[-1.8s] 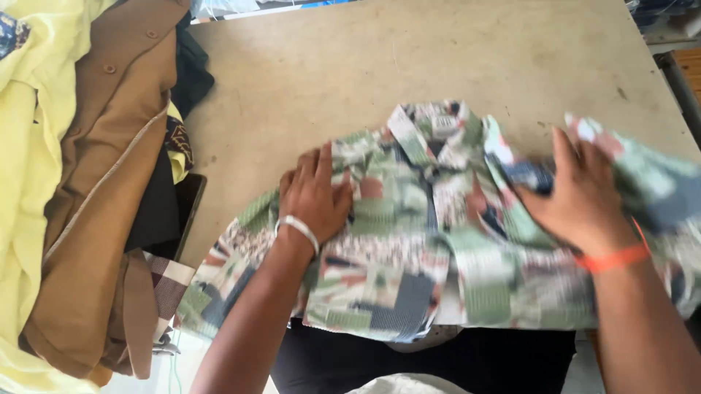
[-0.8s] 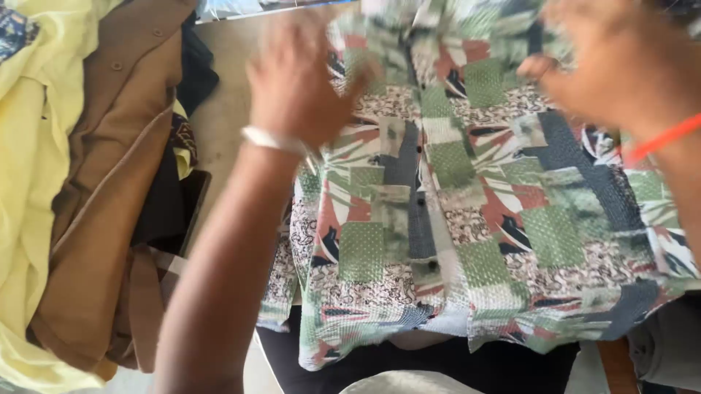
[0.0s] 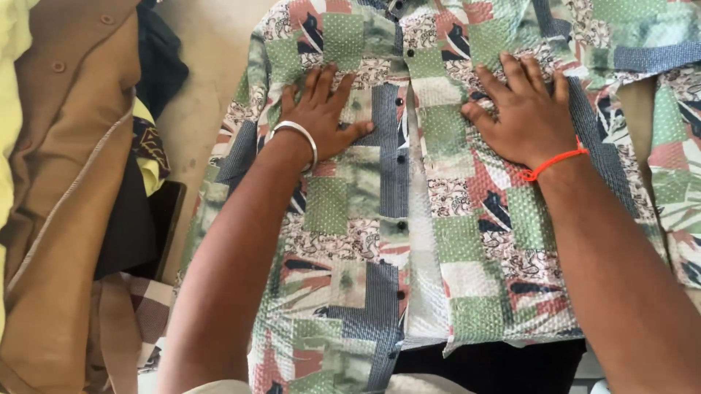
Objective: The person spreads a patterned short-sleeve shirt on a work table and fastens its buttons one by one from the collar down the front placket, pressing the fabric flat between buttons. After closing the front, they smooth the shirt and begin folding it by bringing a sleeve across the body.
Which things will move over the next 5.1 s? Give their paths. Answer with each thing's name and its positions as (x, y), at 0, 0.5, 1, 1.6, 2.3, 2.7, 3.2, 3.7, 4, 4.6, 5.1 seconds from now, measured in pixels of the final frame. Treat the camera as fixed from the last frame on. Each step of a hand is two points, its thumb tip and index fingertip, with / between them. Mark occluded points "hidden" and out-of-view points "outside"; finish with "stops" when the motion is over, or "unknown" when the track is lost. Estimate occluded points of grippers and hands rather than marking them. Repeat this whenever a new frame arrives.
left hand: (369, 126)/(350, 73) (413, 116)/(409, 105) (414, 117)/(415, 114) (413, 119)/(412, 117) (420, 109)/(420, 104) (419, 122)/(417, 117) (419, 120)/(418, 117) (419, 122)/(422, 112) (422, 122)/(422, 117) (425, 115)/(424, 109) (423, 118)/(425, 109)
right hand: (469, 109)/(481, 68) (439, 107)/(443, 95) (419, 135)/(436, 109) (441, 116)/(439, 108) (454, 116)/(450, 116) (432, 130)/(438, 117) (442, 121)/(448, 120) (445, 121)/(451, 118) (447, 119)/(449, 119) (454, 121)/(448, 117) (447, 126)/(442, 117)

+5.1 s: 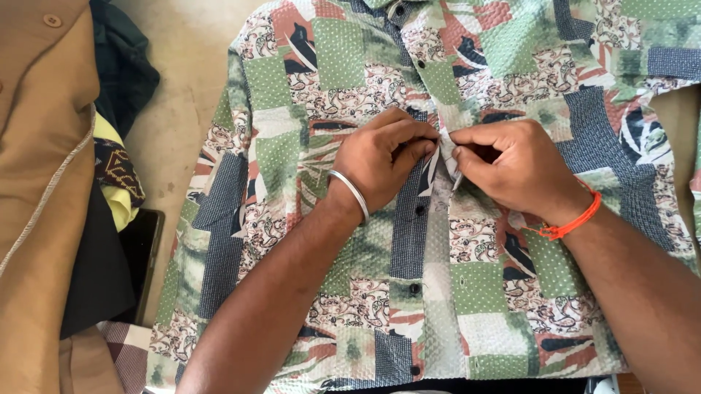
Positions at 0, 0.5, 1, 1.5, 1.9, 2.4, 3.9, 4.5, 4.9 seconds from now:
green patchwork-print button shirt: (433, 189) (434, 190) (432, 192) (431, 193) (427, 195) (429, 197) (431, 204) stops
left hand: (430, 146)/(431, 135) (428, 145)/(430, 134) (430, 150)/(430, 139) (424, 151)/(426, 142) (431, 152)/(425, 148) (417, 153)/(424, 139) (433, 160)/(440, 135) (439, 163)/(438, 152) (440, 164)/(439, 152)
right hand: (458, 155)/(452, 141) (456, 156)/(450, 139) (453, 157)/(443, 144) (459, 154)/(441, 143) (445, 164)/(444, 158) (431, 168)/(440, 152) (456, 153)/(444, 157) (452, 162)/(449, 157) (451, 166)/(453, 158)

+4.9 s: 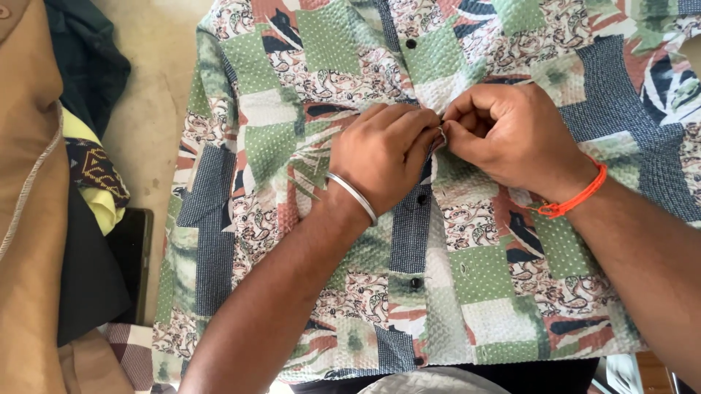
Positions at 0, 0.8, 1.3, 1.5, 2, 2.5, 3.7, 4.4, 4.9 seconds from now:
green patchwork-print button shirt: (433, 180) (434, 182) (432, 178) (432, 179) (432, 181) (432, 181) (423, 122) (427, 110) (417, 135)
left hand: (434, 131)/(432, 118) (420, 131)/(419, 109) (427, 130)/(423, 113) (428, 135)/(427, 112) (423, 133)/(434, 112) (423, 132)/(433, 112) (378, 60)/(351, 6) (363, 48)/(348, 26) (394, 128)/(404, 117)
right hand: (446, 132)/(448, 123) (435, 144)/(441, 134) (437, 142)/(447, 124) (438, 143)/(448, 125) (436, 148)/(446, 127) (436, 145)/(444, 127) (440, 76)/(444, 21) (450, 90)/(461, 17) (421, 166)/(420, 85)

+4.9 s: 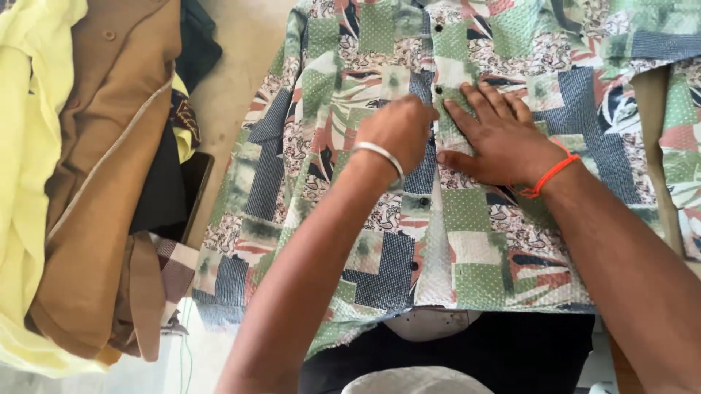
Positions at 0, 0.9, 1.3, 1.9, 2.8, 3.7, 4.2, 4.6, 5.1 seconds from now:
left hand: (424, 121)/(433, 117) (428, 147)/(435, 138) (431, 150)/(434, 144) (433, 151)/(434, 144) (439, 147)/(441, 139) (440, 147)/(440, 139) (440, 148)/(438, 140) (441, 146)/(439, 137) (444, 142)/(436, 135)
right hand: (440, 158)/(449, 100) (432, 171)/(460, 155) (453, 151)/(463, 151) (463, 151)/(465, 156) (463, 142)/(466, 144) (460, 151)/(452, 155) (451, 157)/(448, 157) (454, 151)/(450, 154) (454, 150)/(451, 149)

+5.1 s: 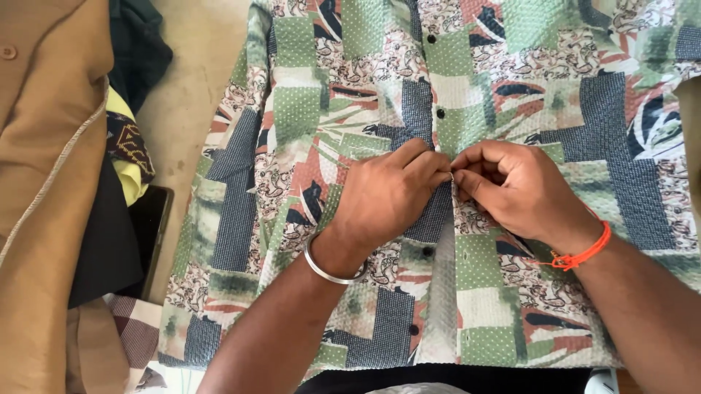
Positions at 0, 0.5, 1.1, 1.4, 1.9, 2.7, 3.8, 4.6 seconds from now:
left hand: (450, 175)/(439, 166) (454, 189)/(444, 173) (438, 179)/(437, 173) (449, 189)/(433, 175) (423, 264)/(427, 246) (428, 261)/(416, 260) (440, 269)/(434, 260) (434, 272)/(428, 264)
right hand: (460, 177)/(455, 173) (461, 178)/(459, 174) (464, 172)/(463, 176) (465, 175)/(464, 177) (453, 272)/(484, 263) (446, 296)/(493, 284) (485, 280)/(512, 287) (446, 295)/(486, 279)

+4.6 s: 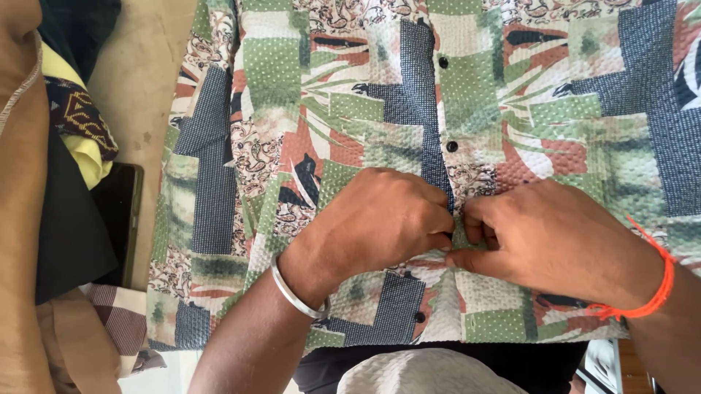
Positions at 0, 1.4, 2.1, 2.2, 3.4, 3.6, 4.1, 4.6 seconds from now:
left hand: (441, 248)/(433, 239) (455, 253)/(450, 238) (459, 254)/(451, 243) (459, 254)/(455, 239) (450, 255)/(450, 236) (451, 258)/(448, 245) (454, 259)/(431, 244) (446, 260)/(434, 243)
right hand: (453, 270)/(497, 249) (486, 249)/(520, 263) (488, 251)/(493, 272) (482, 252)/(482, 273) (464, 248)/(482, 260) (469, 250)/(482, 262) (470, 250)/(488, 263) (469, 252)/(474, 260)

